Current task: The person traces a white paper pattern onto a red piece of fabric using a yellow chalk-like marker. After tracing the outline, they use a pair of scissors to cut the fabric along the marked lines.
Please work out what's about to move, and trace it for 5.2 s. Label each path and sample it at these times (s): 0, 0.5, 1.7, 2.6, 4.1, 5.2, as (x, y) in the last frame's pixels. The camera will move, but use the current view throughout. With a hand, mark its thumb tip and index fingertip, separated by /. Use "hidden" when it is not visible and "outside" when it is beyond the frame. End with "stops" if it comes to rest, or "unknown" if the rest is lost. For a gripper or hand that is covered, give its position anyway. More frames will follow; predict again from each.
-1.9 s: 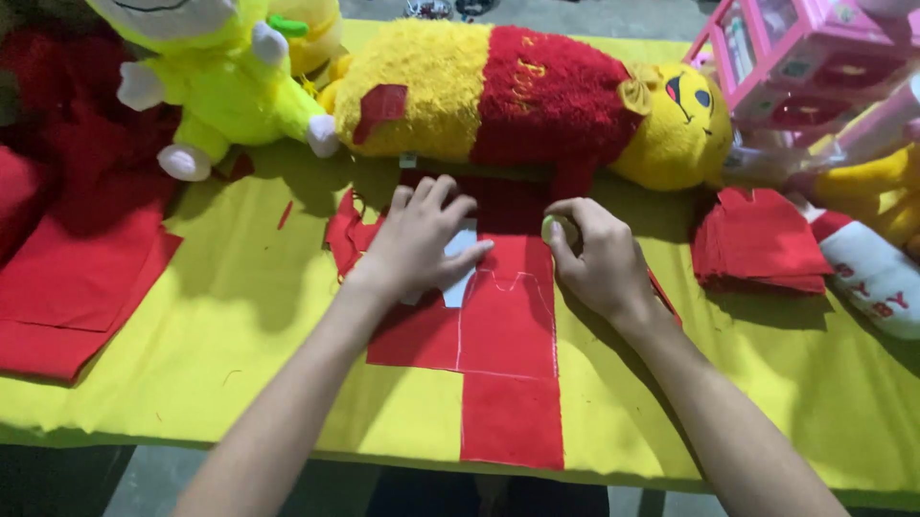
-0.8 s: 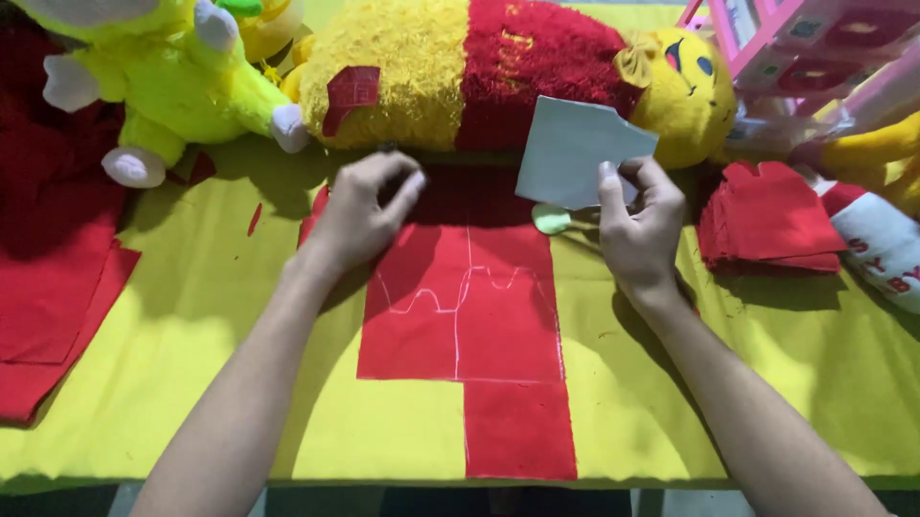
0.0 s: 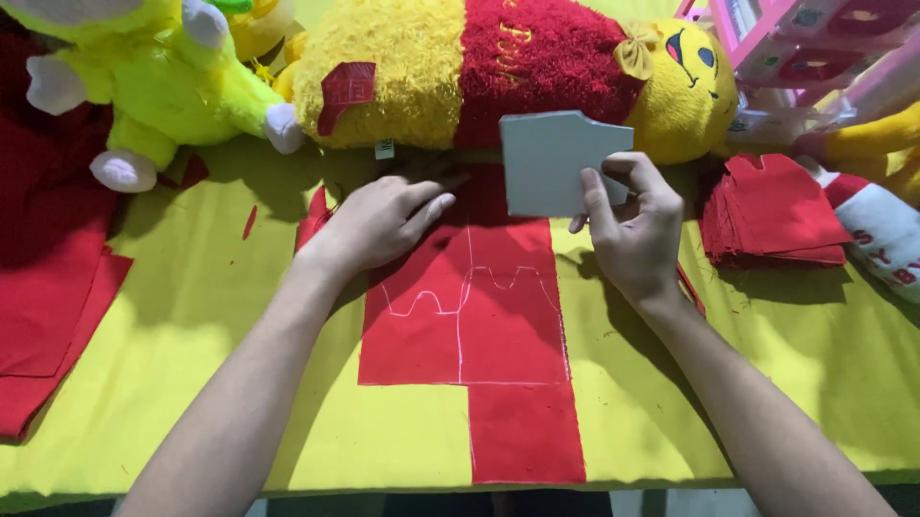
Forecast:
white paper pattern: (561, 164) (529, 216) (514, 219) (509, 211) (499, 214) (500, 200)
left hand: (445, 203)/(438, 206) (487, 229)/(499, 174) (449, 210)/(437, 213) (475, 239)/(463, 205) (431, 200)/(412, 173) (426, 212)/(436, 175)
right hand: (593, 172)/(593, 173) (548, 187)/(579, 138) (559, 207)/(546, 185) (525, 242)/(518, 222) (519, 255)/(525, 211) (513, 258)/(514, 218)

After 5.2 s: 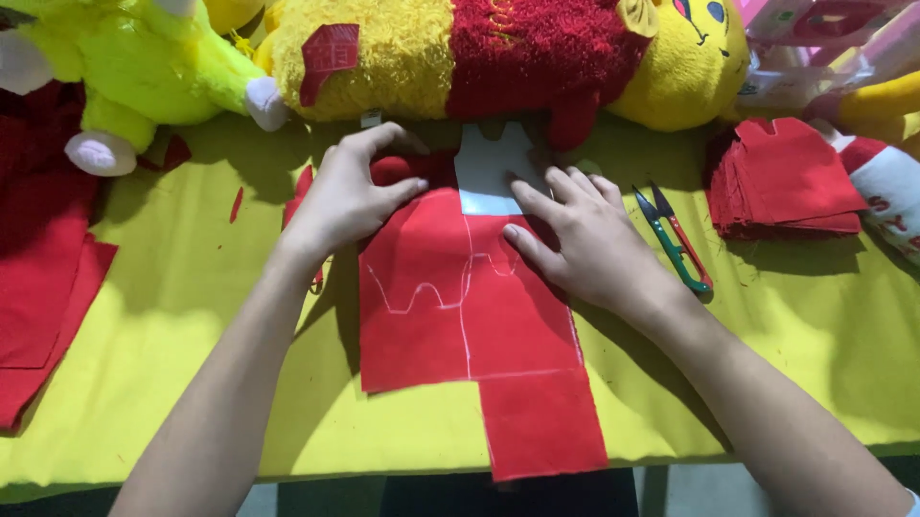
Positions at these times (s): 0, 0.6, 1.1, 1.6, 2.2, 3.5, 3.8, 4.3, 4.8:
white paper pattern: (497, 172) (501, 216) (487, 219) (489, 216) (490, 215) (490, 226) (497, 221) (482, 194) (453, 141)
red fabric with chalk outlines: (467, 294) (466, 328) (470, 339) stops
left hand: (420, 186)/(429, 147) (384, 208)/(386, 167) (452, 201)/(467, 187) (450, 208)/(461, 194) (447, 208)/(453, 197) (470, 234)/(484, 159) (476, 234)/(470, 181) (475, 203)/(449, 169) (440, 147)/(434, 135)
right hand: (512, 233)/(512, 191) (508, 275)/(512, 228) (504, 264)/(489, 219) (504, 261)/(489, 222) (504, 263)/(489, 226) (506, 263)/(519, 163) (519, 248)/(543, 181) (527, 206)/(524, 153) (654, 253)/(683, 235)

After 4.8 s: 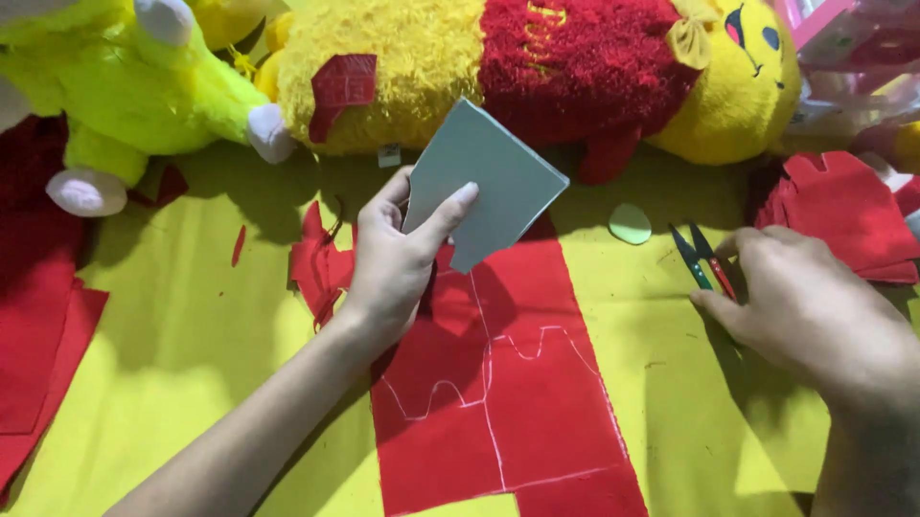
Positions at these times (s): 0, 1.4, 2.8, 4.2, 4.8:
white paper pattern: (482, 184) (505, 254) (496, 263) (494, 282) (497, 295)
green and red thread snips: (707, 273) (572, 210) (567, 246) (578, 267) (574, 265)
left hand: (468, 192)/(459, 175) (486, 243)/(491, 233) (501, 241)/(505, 239) (514, 259)/(512, 243) (520, 266)/(525, 258)
right hand: (693, 298)/(724, 277) (581, 216)/(550, 190) (559, 252)/(538, 229) (535, 267)/(540, 248) (541, 269)/(538, 264)

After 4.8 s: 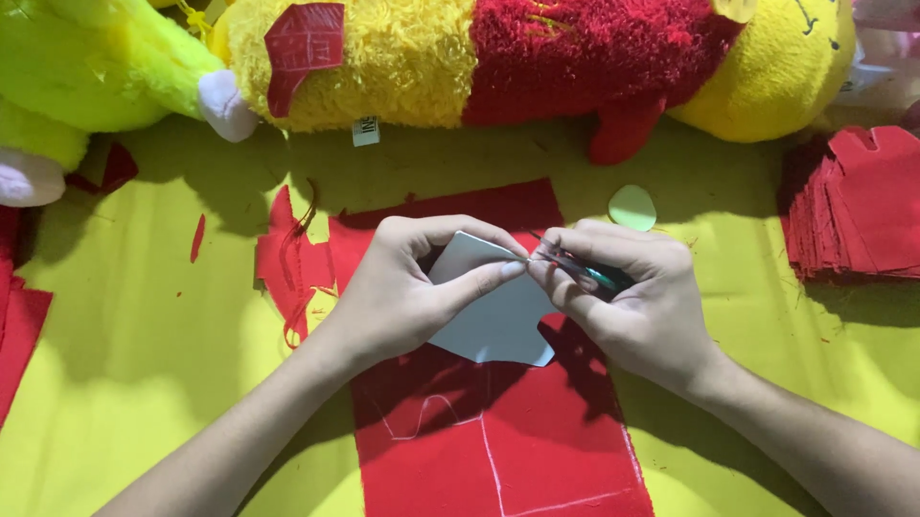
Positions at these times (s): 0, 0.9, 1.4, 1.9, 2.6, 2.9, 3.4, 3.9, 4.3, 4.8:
white paper pattern: (489, 302) (485, 267) (485, 277) stops
green and red thread snips: (579, 267) (574, 244) (564, 249) stops
left hand: (515, 268)/(522, 258) (496, 236)/(494, 222) (496, 251)/(498, 232) (497, 249)/(498, 232) (497, 247)/(496, 231) (497, 249)/(496, 233) (499, 250)/(498, 233) (500, 252)/(498, 232) stops
right hand: (540, 270)/(537, 264) (569, 249)/(543, 219) (565, 253)/(541, 239) (566, 260)/(541, 243) (568, 259)/(541, 240) (567, 257)/(541, 235) (567, 256)/(540, 240) stops

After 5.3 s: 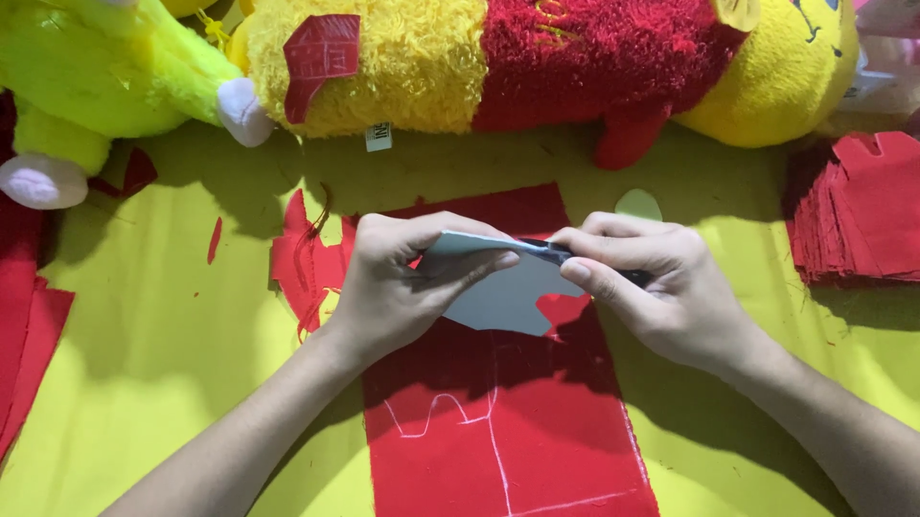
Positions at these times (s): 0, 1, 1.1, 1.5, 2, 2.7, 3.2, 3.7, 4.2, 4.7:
green and red thread snips: (569, 257) (566, 261) (565, 261) (564, 262) (562, 263) (573, 241) (570, 221) (593, 242) (591, 244) (593, 268)
left hand: (513, 267)/(509, 241) (514, 274)/(514, 245) (516, 274)/(516, 247) (516, 277)/(519, 250) (517, 278)/(520, 249) (514, 262)/(515, 244) (484, 216)/(496, 226) (492, 219)/(495, 220) (476, 208)/(486, 224) (501, 232)/(502, 236)
right hand: (569, 266)/(547, 245) (567, 269)/(542, 250) (565, 269)/(542, 249) (564, 271)/(538, 252) (561, 272)/(538, 258) (572, 253)/(551, 217) (590, 222)/(620, 287) (562, 254)/(567, 275) (558, 254)/(560, 272) (559, 267)/(552, 277)

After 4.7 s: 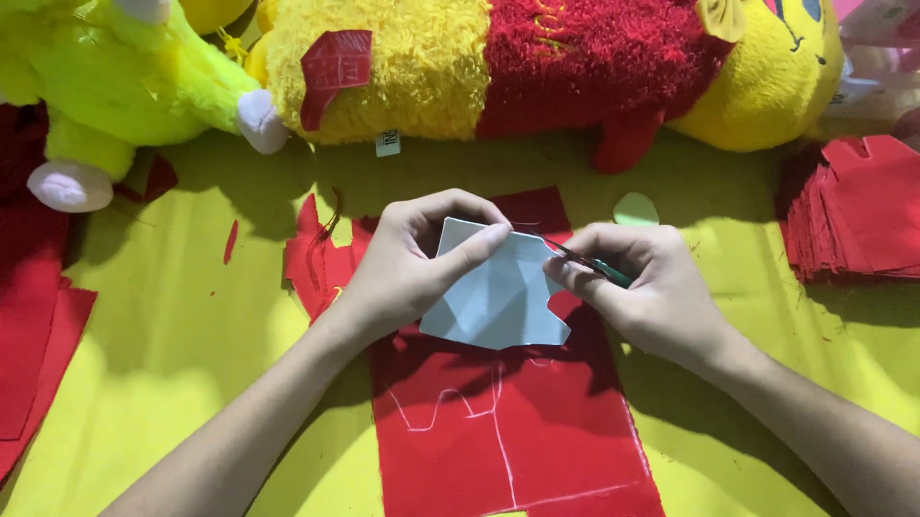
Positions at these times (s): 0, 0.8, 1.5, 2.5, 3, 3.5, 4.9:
green and red thread snips: (592, 266) (589, 241) (572, 252) (572, 252) (572, 255) stops
left hand: (504, 230)/(505, 235) (508, 239)/(507, 233) (511, 252)/(519, 246) (509, 253)/(518, 240) (514, 262)/(520, 245) (515, 264)/(519, 243) (517, 267)/(521, 251)
right hand: (561, 266)/(554, 276) (571, 244)/(549, 214) (556, 260)/(546, 234) (558, 259)/(548, 236) (559, 261)/(548, 242) (562, 261)/(547, 246) (556, 266)/(544, 247)

